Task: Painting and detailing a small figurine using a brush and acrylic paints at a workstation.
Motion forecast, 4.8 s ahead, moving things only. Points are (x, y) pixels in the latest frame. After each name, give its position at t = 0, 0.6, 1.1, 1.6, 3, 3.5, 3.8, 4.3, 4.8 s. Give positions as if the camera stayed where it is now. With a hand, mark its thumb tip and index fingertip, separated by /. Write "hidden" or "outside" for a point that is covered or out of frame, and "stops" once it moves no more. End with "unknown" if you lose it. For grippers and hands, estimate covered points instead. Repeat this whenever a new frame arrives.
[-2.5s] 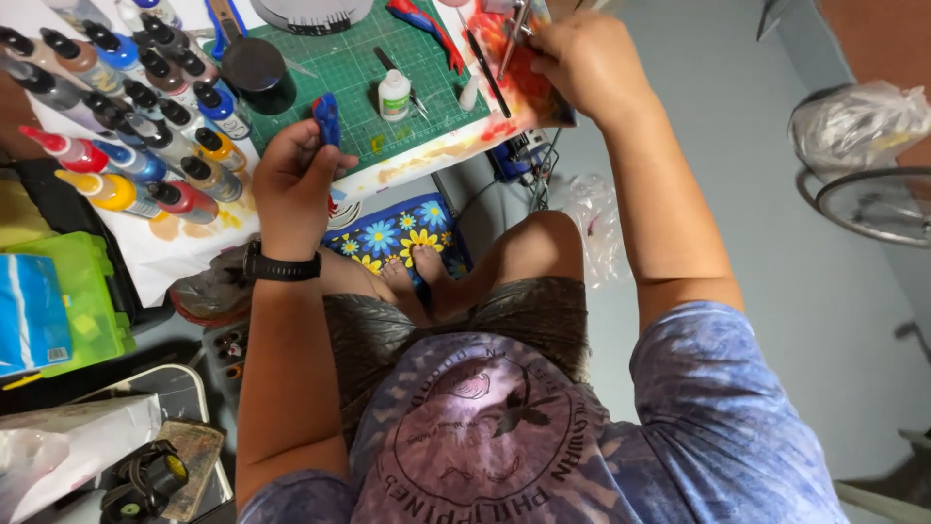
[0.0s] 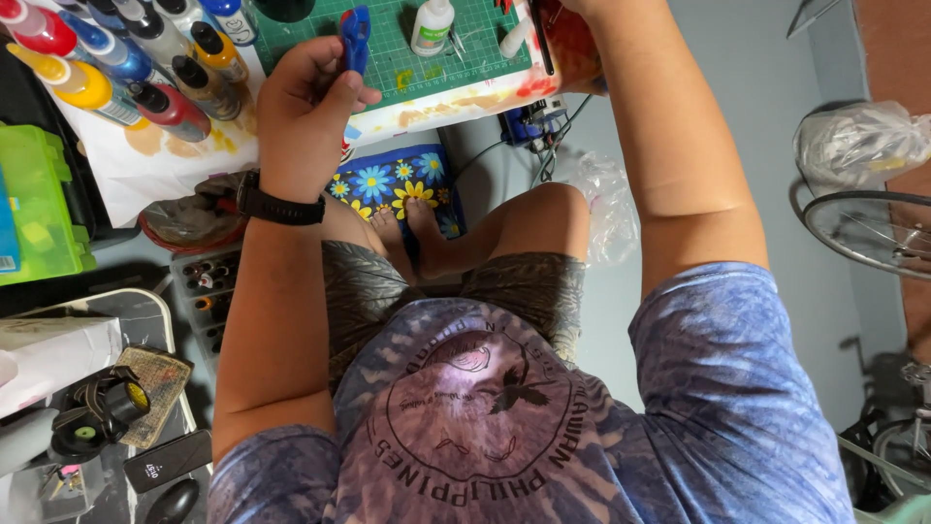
red and blue Spider-Man figurine: hidden hidden hidden hidden hidden hidden hidden (626, 107) (567, 169)
red and blue figurine arm: (355, 44) (353, 44) (352, 45) (353, 53) (342, 42) (332, 43) (333, 50) (404, 99) (465, 146)
left hand: (353, 85)/(343, 49) (351, 86)/(341, 49) (349, 85)/(338, 51) (347, 88)/(342, 56) (341, 74)/(331, 44) (332, 62)/(342, 52) (328, 68)/(340, 57) (407, 120)/(408, 92) (471, 173)/(467, 134)
right hand: (602, 14)/(597, 1) (624, 54)/(620, 43) unknown

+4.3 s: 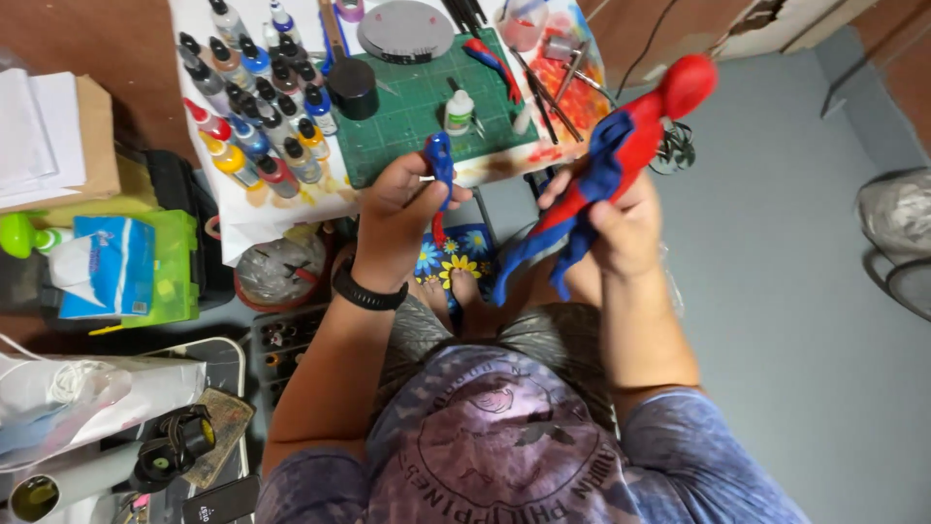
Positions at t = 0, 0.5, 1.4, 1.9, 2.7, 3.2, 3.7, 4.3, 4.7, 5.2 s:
red and blue Spider-Man figurine: (608, 167) (569, 219) (546, 233) (543, 234) (542, 237) (541, 239) (539, 241) (536, 247) (533, 247) (527, 263)
red and blue figurine arm: (441, 172) (484, 201) (509, 224) (512, 226) (512, 229) (510, 230) (509, 232) (502, 242) (515, 238) (494, 270)
left hand: (443, 186)/(444, 167) (489, 220)/(487, 193) (519, 234)/(508, 206) (522, 233)/(512, 207) (522, 232)/(513, 208) (520, 233)/(513, 208) (524, 235)/(517, 210) (526, 241)/(519, 210) (515, 236)/(517, 209) (510, 261)/(497, 241)
right hand: (601, 209)/(587, 167) (600, 233)/(547, 210) (562, 255)/(553, 212) (558, 256)/(553, 212) (557, 259)/(549, 217) (555, 261)/(546, 216) (552, 263)/(544, 218) (551, 265)/(540, 220) (542, 270)/(540, 212) (536, 289)/(531, 229)

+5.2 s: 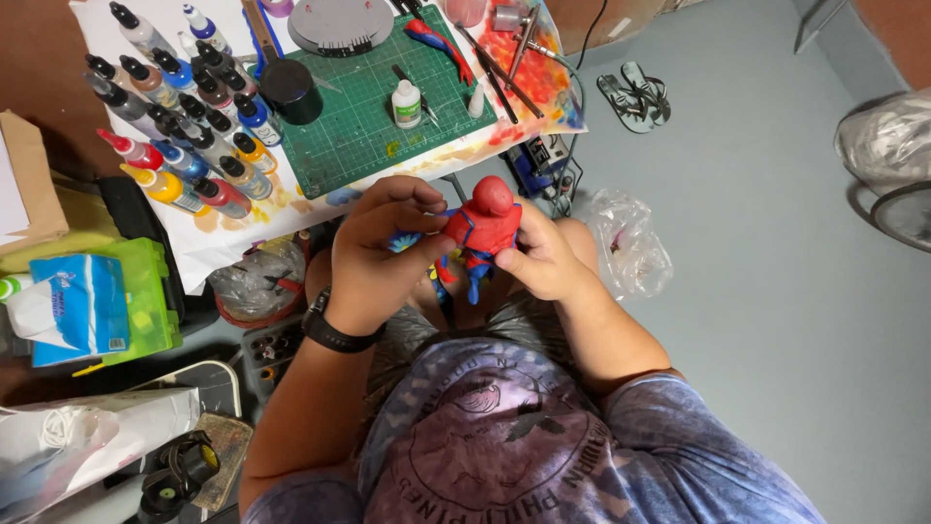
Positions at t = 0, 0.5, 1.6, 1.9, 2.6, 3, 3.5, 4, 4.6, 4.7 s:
red and blue Spider-Man figurine: (483, 240) (475, 276) (467, 246) (452, 235) (500, 251) (499, 251) (416, 262) (375, 266) (438, 214) (437, 207)
red and blue figurine arm: (444, 250) (445, 306) (447, 282) (459, 269) (499, 282) (495, 283) (389, 287) (331, 289) (391, 227) (391, 221)
left hand: (459, 239)/(442, 221) (461, 315)/(480, 216) (458, 280)/(451, 199) (479, 259)/(450, 189) (517, 274)/(491, 219) (515, 274)/(490, 221) (379, 271)/(398, 202) (305, 261)/(366, 199) (385, 192)/(432, 149) (385, 184)/(431, 141)
right hand: (496, 265)/(483, 205) (510, 295)/(469, 264) (515, 256)/(460, 223) (513, 251)/(471, 196) (535, 270)/(510, 211) (535, 271)/(508, 213) (525, 269)/(504, 218) (507, 242)/(502, 235) (496, 242)/(492, 239) (497, 243)/(493, 241)

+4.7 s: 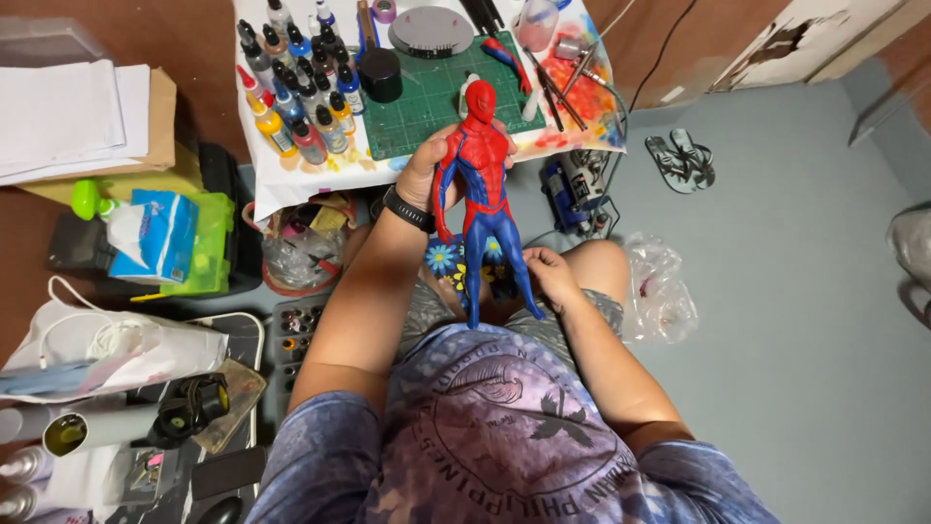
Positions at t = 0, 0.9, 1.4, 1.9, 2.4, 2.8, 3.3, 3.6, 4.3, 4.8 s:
red and blue Spider-Man figurine: (484, 185) (491, 195) (493, 203) (498, 222) (499, 226) (501, 225) (499, 225) (498, 226) stops
red and blue figurine arm: (441, 189) (448, 199) (449, 204) (459, 222) (460, 226) (460, 224) (459, 225) (459, 225) stops
left hand: (445, 152)/(491, 127) (457, 163)/(511, 141) (461, 170)/(511, 150) (473, 190)/(523, 175) (472, 193)/(525, 165) (469, 185)/(525, 169) (467, 188)/(522, 172) (471, 193)/(522, 177) (478, 198)/(526, 179) (477, 205)/(524, 180)
right hand: (525, 257)/(522, 255) (520, 256)/(516, 254) (526, 249)/(517, 244) (500, 246)/(479, 233) (502, 250)/(483, 236) (503, 247)/(483, 233) (503, 248)/(483, 233) (501, 250)/(483, 235) (501, 253)/(483, 237) (511, 238)/(488, 233)

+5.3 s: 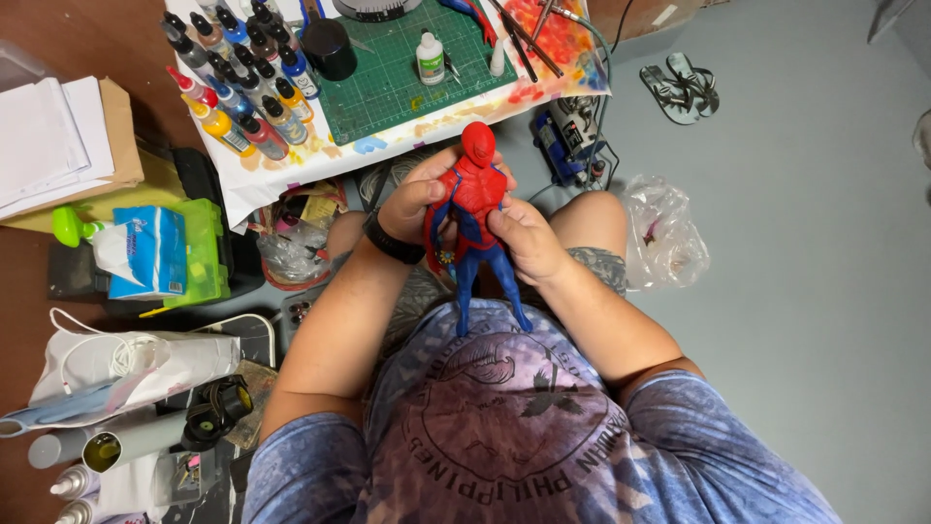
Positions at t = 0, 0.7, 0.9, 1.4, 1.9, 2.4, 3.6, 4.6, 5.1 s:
red and blue Spider-Man figurine: (476, 213) (474, 204) (475, 203) (454, 204) (431, 196) stops
red and blue figurine arm: (432, 220) (432, 212) (431, 212) (415, 208) (394, 203) stops
left hand: (440, 193)/(491, 150) (437, 173)/(496, 136) (433, 168)/(497, 130) (410, 172)/(475, 135) (378, 168)/(447, 133) stops
right hand: (490, 210)/(467, 211) (490, 202)/(466, 208) (486, 200)/(461, 206) (466, 203)/(446, 207) (441, 198)/(426, 200) stops

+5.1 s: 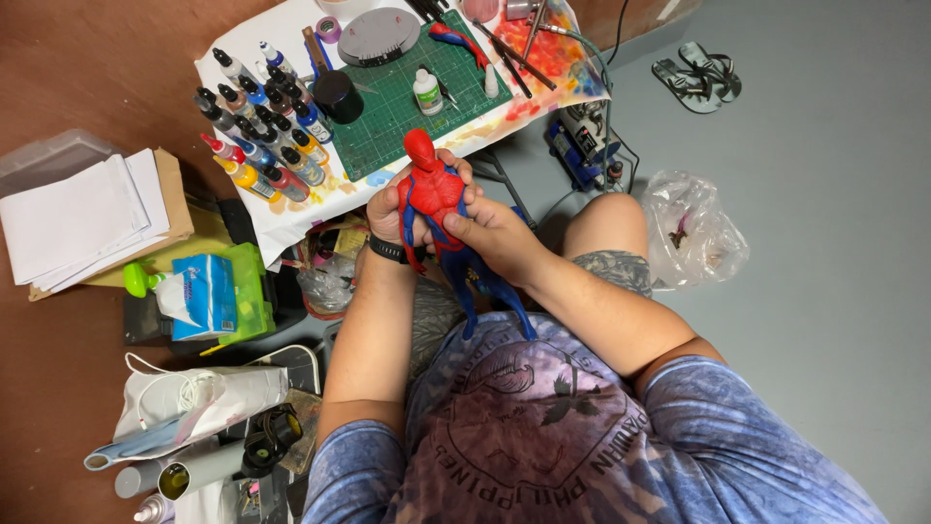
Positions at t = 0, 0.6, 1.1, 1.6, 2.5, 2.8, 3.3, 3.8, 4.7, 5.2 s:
red and blue Spider-Man figurine: (438, 214) (440, 212) (443, 212) (473, 208) (496, 191) (495, 198) (495, 199) (481, 206) (476, 209) (474, 210)
red and blue figurine arm: (406, 224) (409, 222) (412, 222) (432, 219) (461, 191) (457, 197) (457, 197) (444, 201) stops
left hand: (391, 196)/(449, 156) (392, 193)/(453, 154) (397, 193)/(456, 153) (435, 183)/(479, 145) (473, 201)/(455, 157) (473, 199)/(462, 164) (466, 195)/(458, 163) (479, 197)/(452, 153) (500, 222)/(469, 155) (490, 217)/(462, 157)
right hand: (446, 219)/(431, 223) (454, 217)/(437, 218) (456, 217)/(439, 220) (479, 200)/(462, 215) (515, 191)/(490, 184) (507, 199)/(484, 188) (505, 201)/(482, 191) (489, 216)/(476, 200) (484, 232)/(472, 213) (482, 231)/(469, 211)

